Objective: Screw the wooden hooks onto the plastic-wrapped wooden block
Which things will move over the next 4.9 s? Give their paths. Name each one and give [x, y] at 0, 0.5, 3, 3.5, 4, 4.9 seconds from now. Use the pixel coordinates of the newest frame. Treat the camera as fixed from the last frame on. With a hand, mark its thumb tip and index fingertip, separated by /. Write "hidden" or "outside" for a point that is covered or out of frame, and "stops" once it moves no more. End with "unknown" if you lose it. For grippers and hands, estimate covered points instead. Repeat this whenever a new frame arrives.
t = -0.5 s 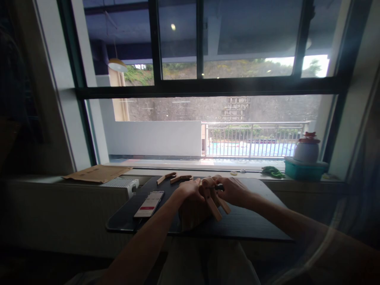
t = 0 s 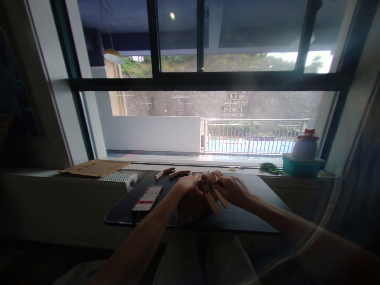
right hand: [217, 185]/[218, 187] [217, 183]/[211, 181] [224, 185]/[220, 189] [224, 185]/[220, 190] [219, 186]/[222, 195] [217, 185]/[221, 190]

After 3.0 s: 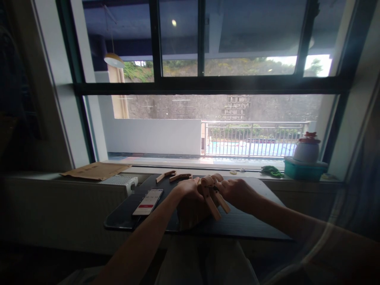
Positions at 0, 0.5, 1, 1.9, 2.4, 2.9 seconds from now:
right hand: [225, 189]/[221, 194] [225, 189]/[222, 194] [220, 191]/[224, 199] [218, 189]/[222, 195] [219, 190]/[218, 192] [217, 190]/[212, 183]

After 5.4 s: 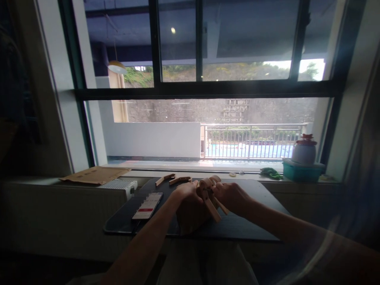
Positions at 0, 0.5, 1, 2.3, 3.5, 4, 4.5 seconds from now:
black-handled screwdriver: [213, 189] [213, 189] [214, 187] [223, 179] hidden hidden hidden
plastic-wrapped wooden block with hooks: [194, 211] [193, 211] [192, 212] [211, 190] stops
right hand: [218, 193]/[214, 195] [215, 192]/[210, 186] [213, 182]/[215, 191] [217, 180]/[217, 181] unknown

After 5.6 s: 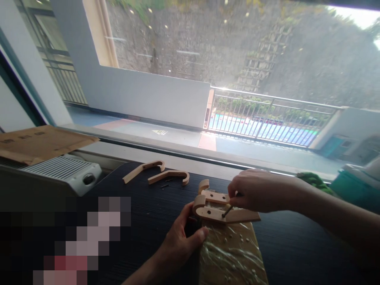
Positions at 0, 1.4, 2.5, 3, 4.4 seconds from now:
black-handled screwdriver: [233, 203] [232, 199] [233, 198] [232, 202] [266, 204]
left hand: [205, 228]/[205, 206] [205, 230]/[206, 209] [205, 229]/[205, 209] [205, 230]/[205, 210] [207, 243]/[211, 212]
right hand: [237, 201]/[240, 206] [236, 200]/[234, 203] [233, 200]/[232, 198] [228, 197]/[238, 201] [260, 216]/[251, 202]

